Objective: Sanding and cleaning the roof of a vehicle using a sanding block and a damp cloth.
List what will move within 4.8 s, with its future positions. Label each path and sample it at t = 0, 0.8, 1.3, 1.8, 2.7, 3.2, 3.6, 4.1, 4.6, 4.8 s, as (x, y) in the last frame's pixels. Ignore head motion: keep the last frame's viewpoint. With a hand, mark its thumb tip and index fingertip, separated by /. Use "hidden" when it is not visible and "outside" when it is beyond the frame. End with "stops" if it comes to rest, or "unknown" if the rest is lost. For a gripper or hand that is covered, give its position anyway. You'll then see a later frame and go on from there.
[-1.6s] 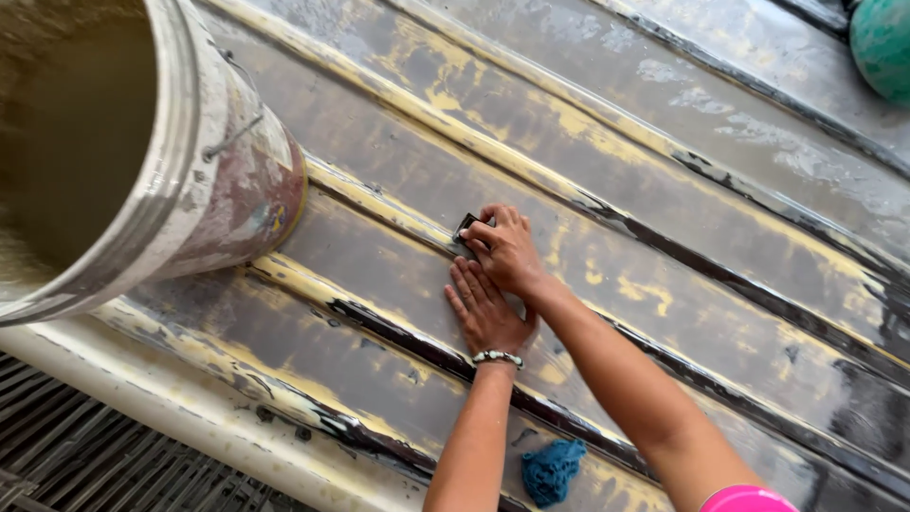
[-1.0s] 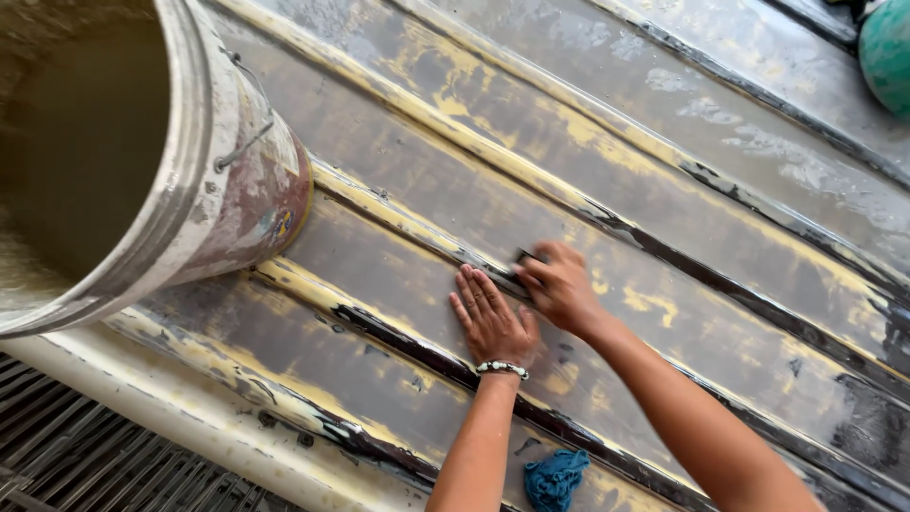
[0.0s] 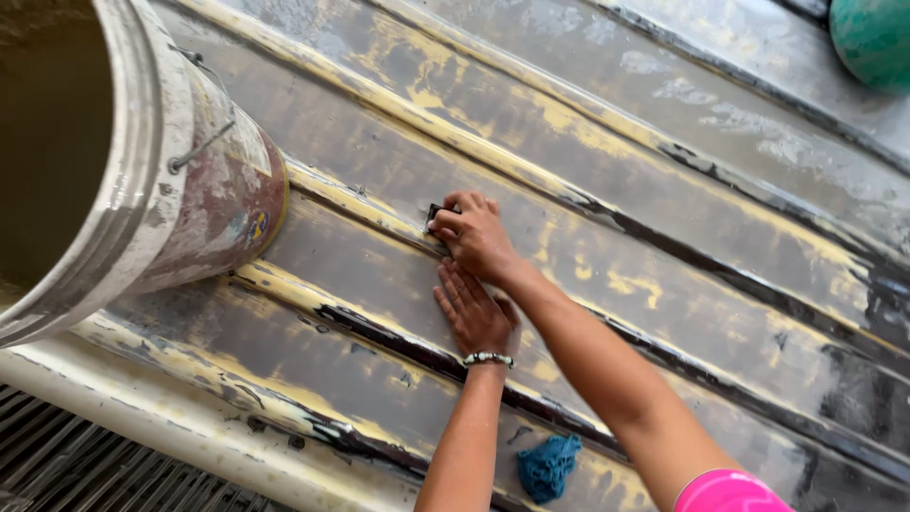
small black sanding block: (439, 218) (572, 282) (570, 285) (507, 230) (570, 245) (557, 276) (560, 290) (563, 295) (540, 290) (533, 293)
blue cloth: (546, 466) (546, 466) (546, 466) (546, 466) (546, 466) (546, 466) (546, 466) (563, 499) (254, 457) (57, 315)
left hand: (496, 287)/(456, 257) (536, 302)/(474, 255) (536, 305)/(480, 256) (534, 309)/(480, 256) (512, 301)/(488, 260) (517, 298)/(482, 259) (518, 321)/(489, 273) outside (269, 495)/(254, 479) (40, 333)/(6, 322)
right hand: (441, 233)/(441, 229) (568, 302)/(566, 297) (572, 306)/(568, 300) (506, 246)/(506, 241) (564, 263)/(565, 254) (550, 288)/(555, 278) (552, 294)/(559, 285) (553, 299)/(561, 290) (530, 294)/(543, 286) (523, 300)/(536, 292)

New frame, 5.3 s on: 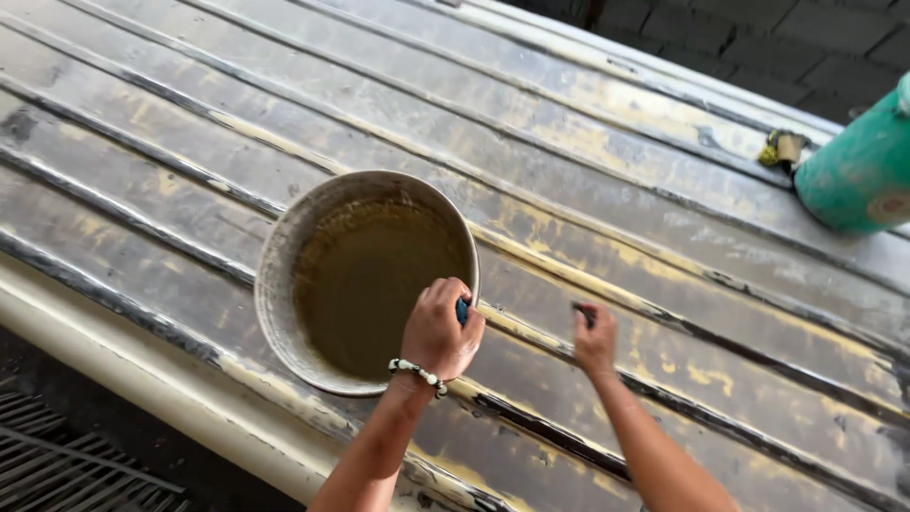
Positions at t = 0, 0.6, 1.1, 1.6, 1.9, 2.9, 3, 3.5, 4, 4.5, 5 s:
small black sanding block: (584, 311) (403, 233) (532, 249) (531, 254) (559, 303) (580, 357) (583, 355) (603, 345) (693, 403) stops
blue cloth: (462, 310) (476, 264) (489, 223) (597, 267) (538, 279) (695, 377) (648, 348) (584, 304) (618, 345) (711, 365) (666, 333)
left hand: (471, 304)/(464, 295) (409, 266)/(399, 255) (524, 236)/(523, 208) (624, 283)/(613, 251) (559, 291)/(563, 270) (694, 354)/(717, 355) (653, 319)/(670, 315) (591, 311)/(603, 286) (624, 341)/(636, 325) (705, 357)/(724, 345) (674, 342)/(690, 321)
right hand: (578, 312)/(583, 305) (405, 252)/(405, 233) (548, 239)/(544, 232) (537, 264)/(535, 264) (566, 286)/(564, 285) (575, 372)/(583, 361) (583, 366)/(591, 354) (596, 356)/(606, 344) (687, 399)/(702, 396) stops

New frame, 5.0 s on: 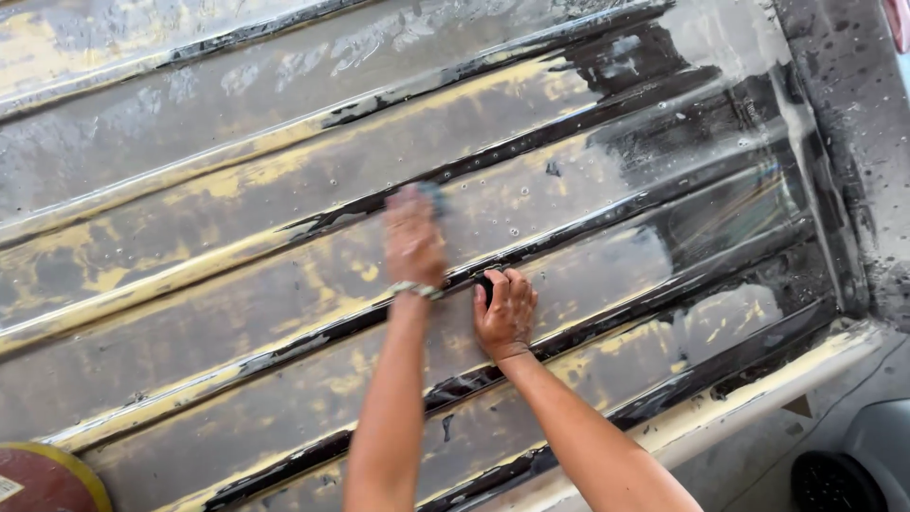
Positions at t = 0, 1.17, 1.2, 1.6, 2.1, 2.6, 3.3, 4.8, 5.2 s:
small black sanding block: (485, 287) (489, 293) (490, 297) (486, 296) (508, 258) (530, 219) (514, 214) (526, 205) (531, 201)
blue cloth: (428, 201) (469, 190) (434, 202) (200, 195) (597, 141) (311, 227) (616, 150) (305, 217) (428, 252)
left hand: (430, 229)/(424, 190) (450, 190)/(453, 163) (422, 201)/(423, 172) (233, 213)/(210, 186) (585, 127)/(593, 109) (322, 228)/(277, 191) (581, 149)/(603, 117) (360, 227)/(321, 201) (404, 245)/(412, 226)
right hand: (479, 286)/(492, 270) (483, 298)/(495, 279) (483, 297)/(496, 279) (479, 300)/(492, 282) (479, 308)/(494, 282) (523, 222)/(537, 208) (515, 232)/(530, 213) (519, 207)/(533, 194) (524, 203)/(538, 185)

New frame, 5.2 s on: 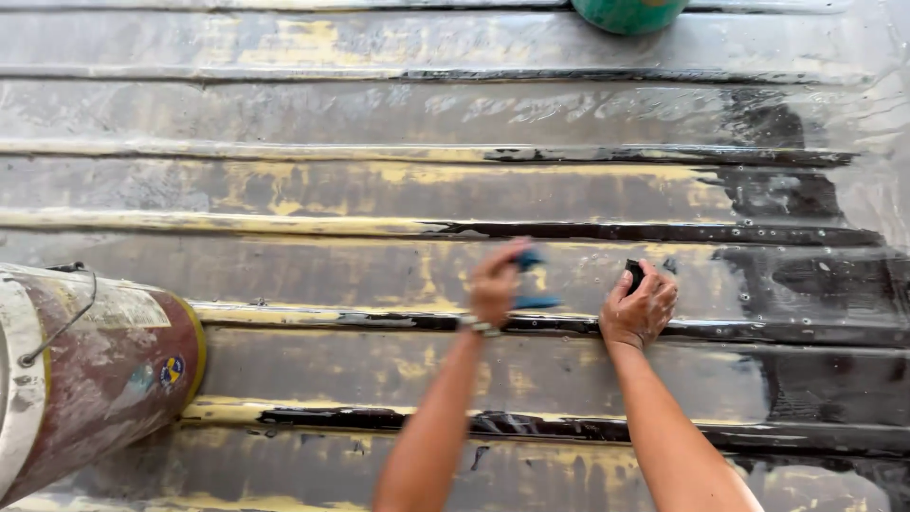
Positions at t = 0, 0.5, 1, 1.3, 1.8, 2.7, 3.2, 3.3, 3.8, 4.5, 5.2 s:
small black sanding block: (634, 273) (645, 276) (652, 280) (661, 293) (615, 344) (410, 364) (398, 369) (398, 359) (364, 447) (342, 459) (263, 468)
blue cloth: (529, 274) (604, 332) (470, 327) (638, 398) (584, 400) (451, 406) (403, 439) (375, 461) (361, 436) (268, 457) (168, 455)
left hand: (511, 261)/(525, 247) (587, 336)/(596, 310) (500, 364)/(479, 332) (608, 385)/(622, 360) (488, 366)/(460, 337) (454, 409)/(460, 415) (402, 437)/(390, 425) (382, 456)/(367, 445) (372, 443)/(340, 421) (275, 455)/(247, 449) (168, 447)/(140, 450)
right hand: (627, 272)/(646, 262) (639, 276)/(654, 263) (646, 280)/(659, 270) (656, 293)/(662, 282) (607, 344)/(618, 328) (411, 347)/(402, 361) (400, 355)/(394, 363) (404, 360)/(400, 355) (372, 457)/(355, 441) (360, 467)/(336, 462) (279, 475)/(261, 474)

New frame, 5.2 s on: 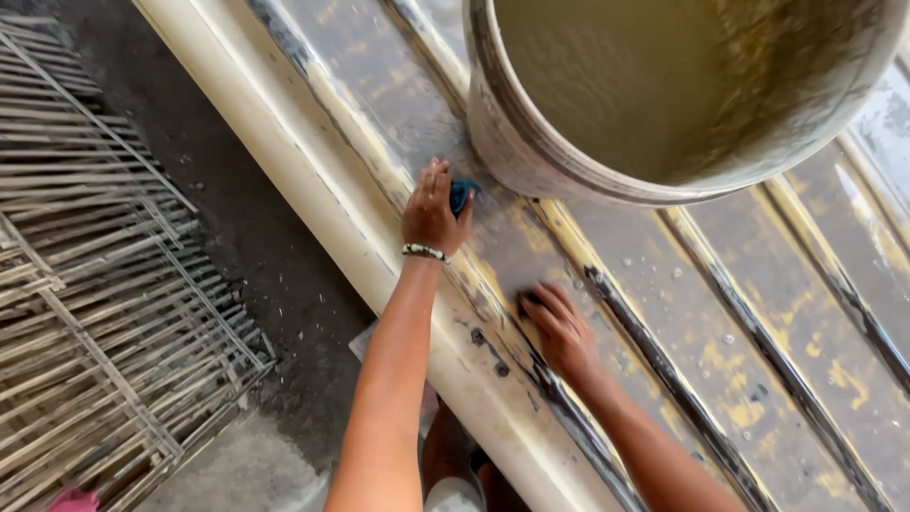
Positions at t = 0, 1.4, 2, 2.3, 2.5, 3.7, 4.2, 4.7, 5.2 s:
small black sanding block: (529, 302) (526, 300) (506, 233) (568, 299) (530, 226) (547, 246) (578, 269) (553, 258) (549, 259)
blue cloth: (461, 196) (460, 196) (466, 195) (468, 198) (468, 202) (487, 219) (502, 233) (528, 279) (526, 286)
left hand: (471, 192)/(448, 165) (470, 191)/(450, 176) (474, 198)/(458, 176) (474, 197)/(457, 178) (475, 198)/(458, 178) (491, 217)/(481, 193) (511, 235)/(499, 203) (531, 292)/(529, 257) (530, 291)/(528, 254)
right hand: (535, 321)/(526, 305) (523, 304)/(516, 288) (510, 254)/(501, 233) (565, 304)/(561, 286) (527, 247)/(526, 222) (549, 262)/(548, 235) (569, 284)/(575, 262) (549, 285)/(551, 258) (546, 277)/(545, 250)

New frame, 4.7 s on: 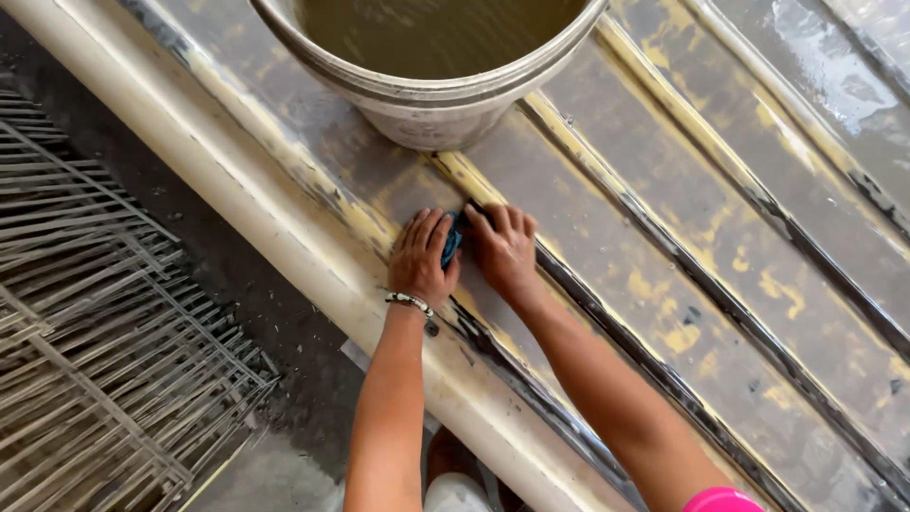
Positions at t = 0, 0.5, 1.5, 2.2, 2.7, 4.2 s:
small black sanding block: (472, 216) (468, 218) (477, 287) (492, 294) (510, 306) (512, 321)
blue cloth: (451, 242) (448, 249) (448, 238) (448, 243) (449, 237) (469, 274)
left hand: (456, 254)/(446, 219) (455, 254)/(444, 216) (456, 249)/(445, 220) (457, 248)/(448, 223) (457, 234)/(443, 211) (477, 267)/(465, 254)
right hand: (475, 244)/(469, 216) (470, 236)/(461, 209) (472, 305)/(469, 286) (487, 314)/(480, 298) (502, 321)/(499, 307) (504, 338)/(500, 322)

